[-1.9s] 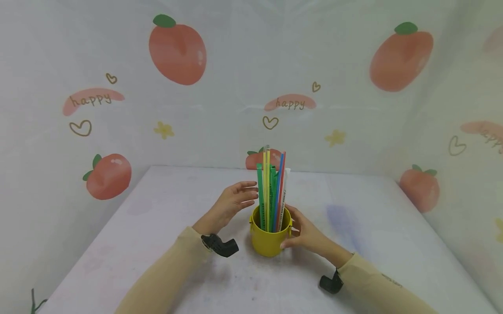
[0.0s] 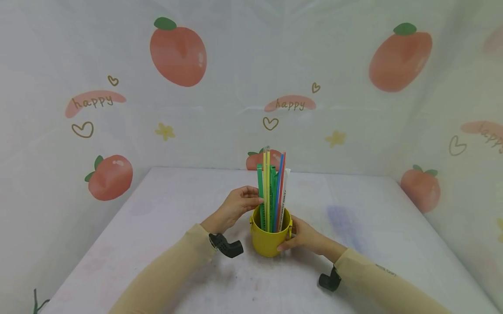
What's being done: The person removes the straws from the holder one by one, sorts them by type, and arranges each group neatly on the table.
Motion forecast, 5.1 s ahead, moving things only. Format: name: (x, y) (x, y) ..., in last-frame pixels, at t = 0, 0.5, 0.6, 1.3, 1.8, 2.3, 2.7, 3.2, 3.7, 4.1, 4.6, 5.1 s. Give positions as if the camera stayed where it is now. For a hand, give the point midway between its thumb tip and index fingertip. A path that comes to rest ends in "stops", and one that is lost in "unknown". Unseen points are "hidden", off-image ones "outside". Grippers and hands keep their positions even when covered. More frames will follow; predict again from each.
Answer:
green wrapped straw: (262, 200) (261, 200) (261, 200) (259, 198) (254, 189) (236, 165) (227, 174) (228, 196) (229, 212) (231, 219) (235, 226) (237, 229)
left hand: (260, 197) (261, 198) (261, 198) (258, 194) (250, 178) (230, 150) (221, 157) (225, 179) (229, 197) (231, 204) (235, 212) (237, 215)

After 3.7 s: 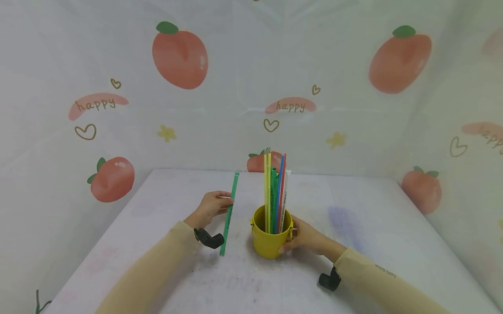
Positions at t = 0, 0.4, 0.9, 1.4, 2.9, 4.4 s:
green wrapped straw: (229, 213) (232, 220) (236, 227) (238, 230) stops
left hand: (230, 199) (232, 205) (236, 213) (238, 216) (238, 221) (237, 205)

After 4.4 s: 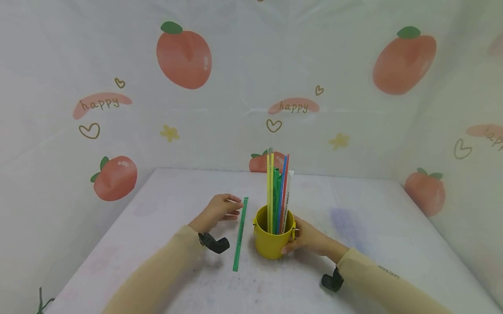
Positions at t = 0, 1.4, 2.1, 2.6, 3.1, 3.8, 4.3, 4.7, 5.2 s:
yellow straw: (268, 196) (268, 196) (268, 196) (268, 196) (267, 195) (259, 182) (242, 169) (236, 184) (232, 207)
left hand: (239, 205) (261, 191) (267, 195) (268, 198) (266, 195) (255, 175) (236, 158) (232, 168) (231, 192)

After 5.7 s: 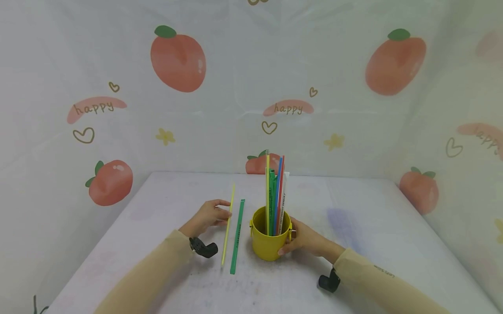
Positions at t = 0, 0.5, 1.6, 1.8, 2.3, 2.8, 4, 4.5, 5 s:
left hand: (228, 211) (228, 218) (228, 219) (228, 220) (229, 220) (229, 220) (228, 219) (229, 215) (239, 197)

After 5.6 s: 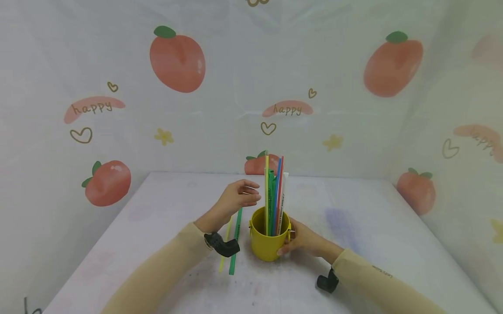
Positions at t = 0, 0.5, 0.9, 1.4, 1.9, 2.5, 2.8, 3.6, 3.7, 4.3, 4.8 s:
yellow straw: (266, 197) (266, 197) (267, 197) (267, 198) (267, 198) (266, 197) (263, 193) (258, 187) (256, 184) (245, 180) (234, 188)
left hand: (257, 193) (261, 194) (265, 197) (265, 198) (265, 198) (264, 196) (261, 191) (254, 175) (251, 171) (236, 160) (228, 170)

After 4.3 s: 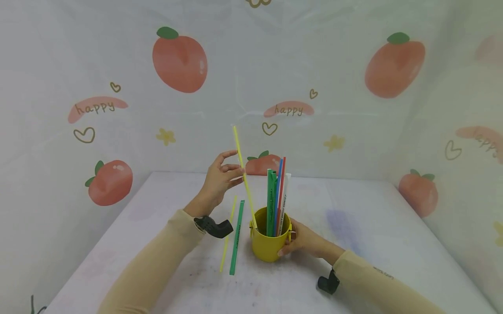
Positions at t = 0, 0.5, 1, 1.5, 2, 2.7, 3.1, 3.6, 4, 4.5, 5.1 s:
yellow straw: (246, 180) (235, 188) (229, 202) (224, 213) (223, 226) (223, 231) stops
left hand: (238, 160) (229, 170) (226, 185) (223, 198) (224, 212) (224, 217) stops

